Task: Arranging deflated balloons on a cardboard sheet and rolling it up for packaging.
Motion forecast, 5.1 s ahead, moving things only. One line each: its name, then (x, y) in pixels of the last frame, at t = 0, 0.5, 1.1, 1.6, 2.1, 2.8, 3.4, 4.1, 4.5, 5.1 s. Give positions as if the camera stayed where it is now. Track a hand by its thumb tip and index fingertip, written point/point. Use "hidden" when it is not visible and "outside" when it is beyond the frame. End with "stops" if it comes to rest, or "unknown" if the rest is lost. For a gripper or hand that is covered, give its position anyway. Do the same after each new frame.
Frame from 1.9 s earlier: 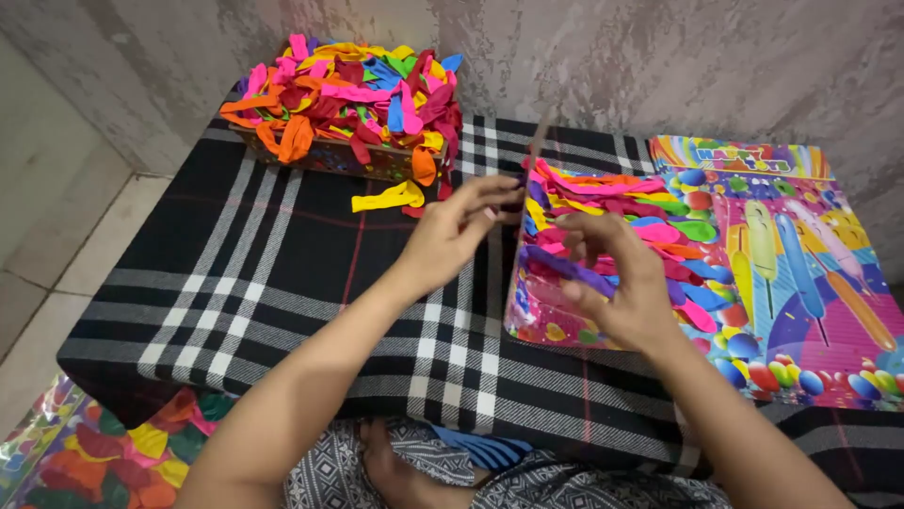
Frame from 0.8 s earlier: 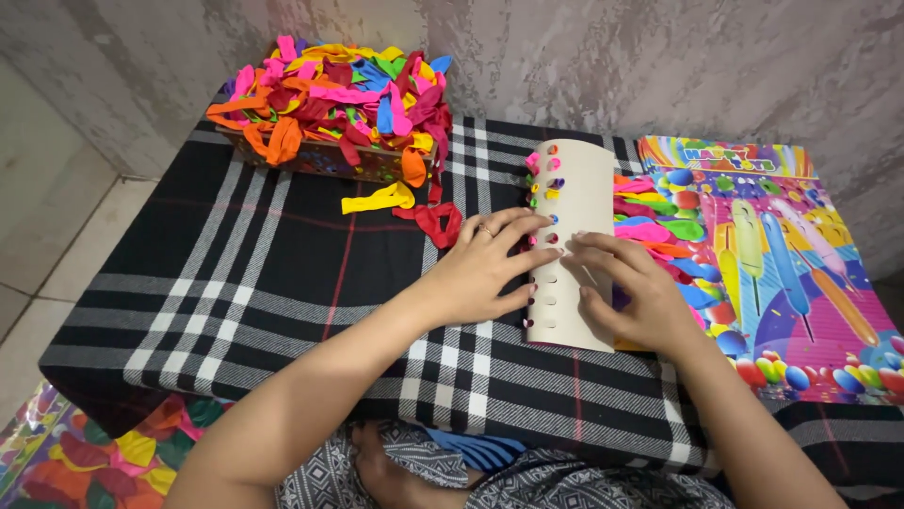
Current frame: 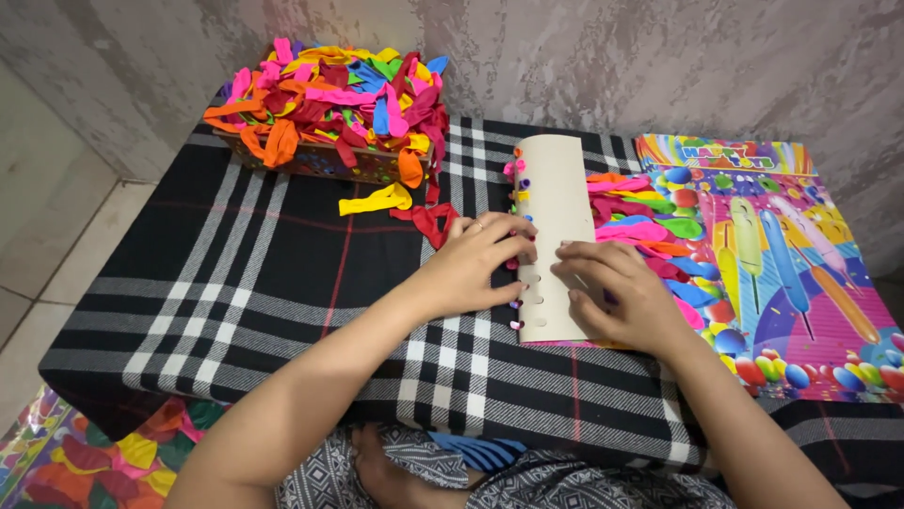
colorful cardboard sheet with attached balloons: (579, 252) (574, 250) (577, 249) (580, 247) (591, 252) (555, 246) stops
left hand: (521, 290)/(533, 254) (513, 257)/(517, 258) (522, 256)/(525, 248) (542, 280)/(553, 246) (514, 253)/(533, 235) (439, 273)/(450, 258) (527, 283)/(536, 243) (508, 276)/(515, 227) (376, 199)/(370, 145) (295, 130)/(295, 133)
right hand: (570, 292)/(560, 266) (560, 300)/(545, 274) (560, 294)/(547, 273) (599, 273)/(591, 230) (566, 277)/(551, 257) (590, 258)/(590, 250) (626, 270)/(634, 241) (564, 262)/(581, 205) (492, 197)/(491, 155) (341, 149)/(329, 122)

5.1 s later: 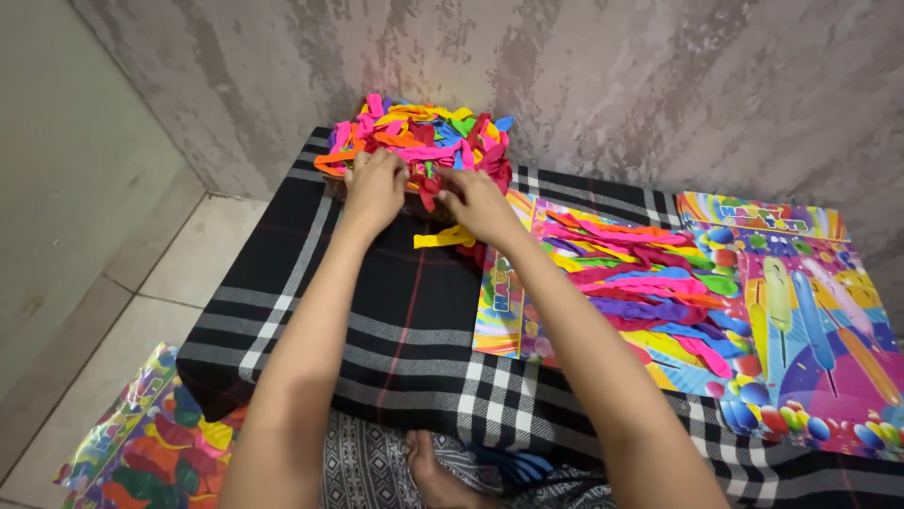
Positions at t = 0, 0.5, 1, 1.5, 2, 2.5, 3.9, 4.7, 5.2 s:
long red balloon: hidden (449, 157) (540, 152) (630, 257) (622, 305) (634, 303) (649, 330) (662, 334) (703, 341)
left hand: (405, 176)/(404, 178) (423, 152)/(422, 150) (463, 162)/(465, 164) (540, 244)/(544, 241) (568, 306)/(568, 301) (569, 323)/(575, 322) (588, 313)/(592, 314) (604, 327)/(613, 321) (564, 295)/(566, 290)
right hand: (442, 196)/(435, 174) (450, 157)/(452, 152) (592, 143)/(591, 153) (708, 270)/(707, 267) (636, 347)/(633, 322) (692, 338)/(690, 320) (672, 335)/(662, 316) (707, 350)/(705, 329) (619, 334)/(615, 319)

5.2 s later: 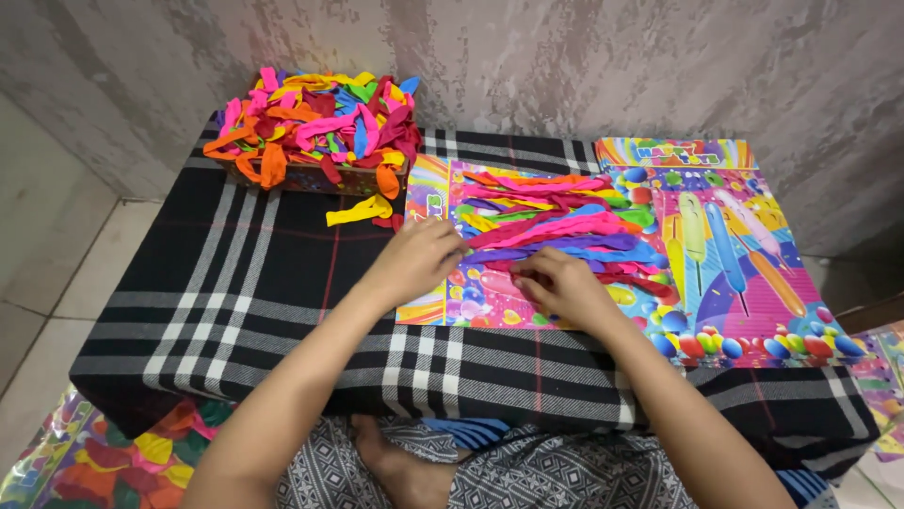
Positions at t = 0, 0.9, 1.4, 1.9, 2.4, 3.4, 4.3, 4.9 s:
left hand: (459, 258)/(460, 253) (410, 226)/(409, 203) (422, 205)/(424, 194) (423, 199)/(427, 187) (423, 197)/(424, 184) (419, 196)/(421, 184) (414, 203)/(418, 195) (414, 196)/(418, 184)

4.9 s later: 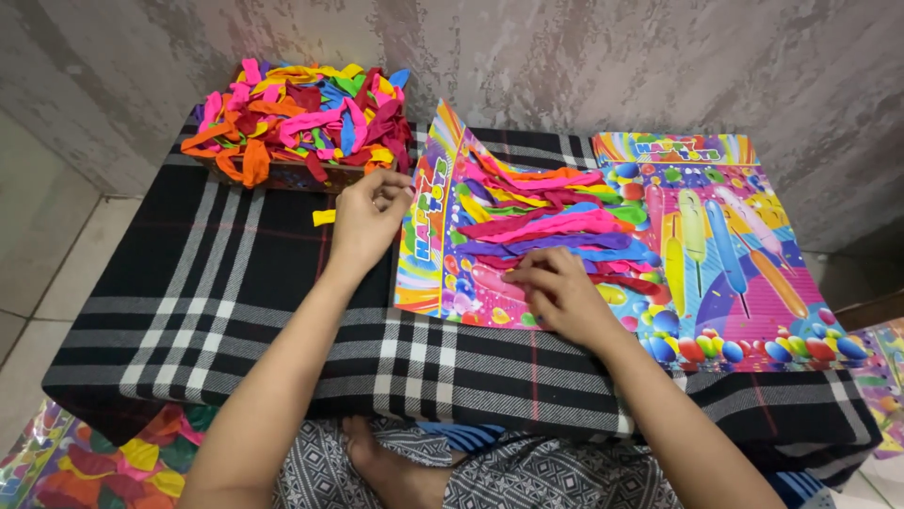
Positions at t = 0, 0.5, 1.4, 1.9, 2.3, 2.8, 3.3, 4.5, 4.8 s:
colorful cardboard sheet with attached balloons: (523, 238) (544, 243) (607, 237) (594, 234) (590, 234) (574, 231) (517, 245) stops
long red balloon: (599, 279) (629, 283) hidden hidden hidden hidden (543, 286) stops
left hand: (406, 198)/(410, 186) (443, 196)/(459, 153) (540, 298)/(557, 252) (555, 297)/(573, 256) (563, 264)/(564, 255) (513, 234)/(530, 209) (435, 210)/(439, 193) (384, 219)/(395, 192) (278, 156)/(283, 137)
right hand: (530, 292)/(510, 282) (545, 263)/(533, 253) (687, 250)/(675, 234) (609, 281)/(599, 242) (602, 290)/(594, 250) (668, 267)/(659, 228) (591, 262)/(584, 246) (612, 221)/(594, 197) (494, 186)/(476, 169)

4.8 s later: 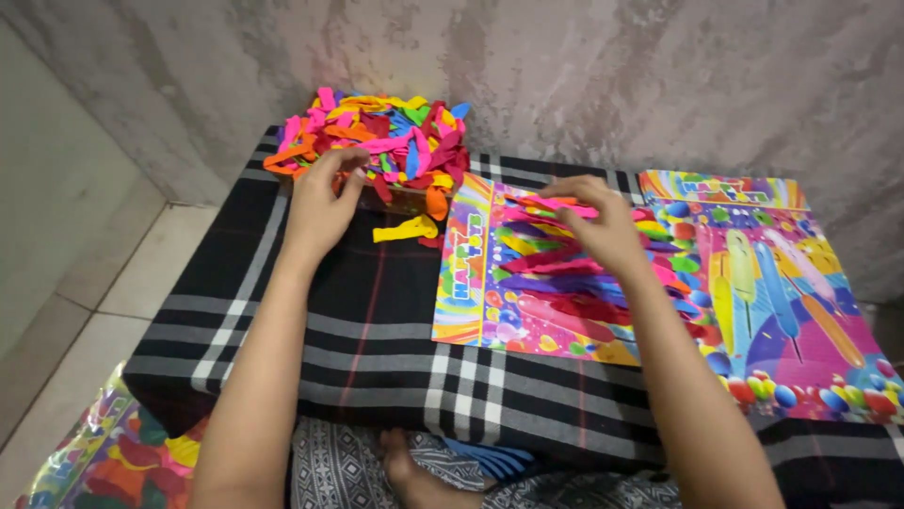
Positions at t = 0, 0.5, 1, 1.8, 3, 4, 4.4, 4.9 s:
long yellow balloon: hidden hidden hidden hidden (486, 153) (605, 293) (567, 312) (538, 271)
left hand: (363, 172)/(369, 155) (354, 185)/(364, 171) (375, 196)/(387, 175) (375, 191)/(380, 181) (424, 192)/(421, 184) (498, 275)/(490, 278) (519, 292)/(523, 276) (498, 264)/(504, 251)
right hand: (558, 213)/(542, 196) (420, 186)/(409, 175) (403, 181)/(399, 175) (409, 180)/(420, 178) (547, 118)/(553, 122) (696, 249)/(692, 247) (567, 289)/(582, 260) (580, 301)/(579, 286)

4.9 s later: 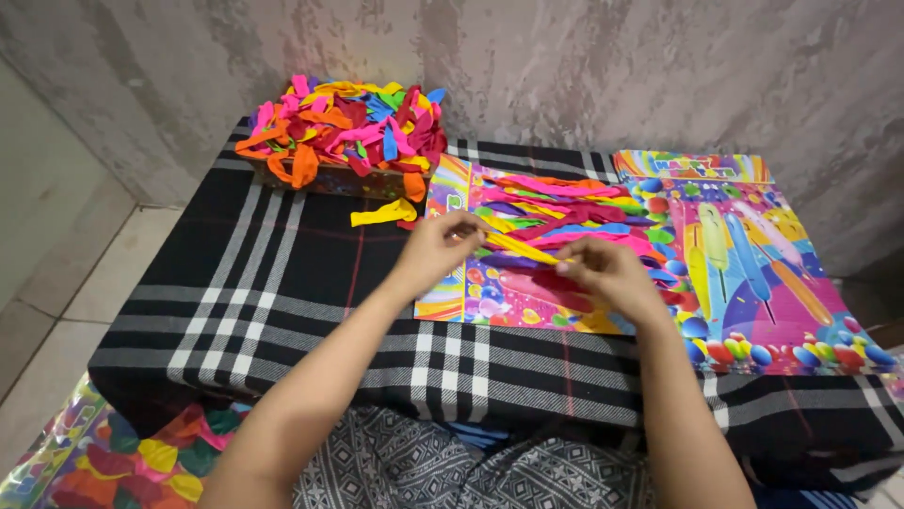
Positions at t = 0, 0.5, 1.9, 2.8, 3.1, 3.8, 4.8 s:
colorful cardboard sheet with attached balloons: (541, 250) (541, 250) (541, 250) (554, 245) (557, 245) (552, 245) (579, 239)
long yellow balloon: (520, 247) (575, 282) (631, 290) (630, 288) (630, 288) (629, 286) hidden
left hand: (481, 242)/(486, 229) (505, 280)/(509, 276) (442, 238)/(434, 218) (443, 209)/(451, 194) (450, 206)/(453, 190) (450, 203)/(452, 187) (508, 280)/(540, 259)
right hand: (562, 275)/(560, 261) (646, 291)/(645, 283) (531, 280)/(529, 270) (530, 284)/(527, 274) (528, 287)/(527, 278) (535, 281)/(526, 274) (610, 242)/(600, 218)

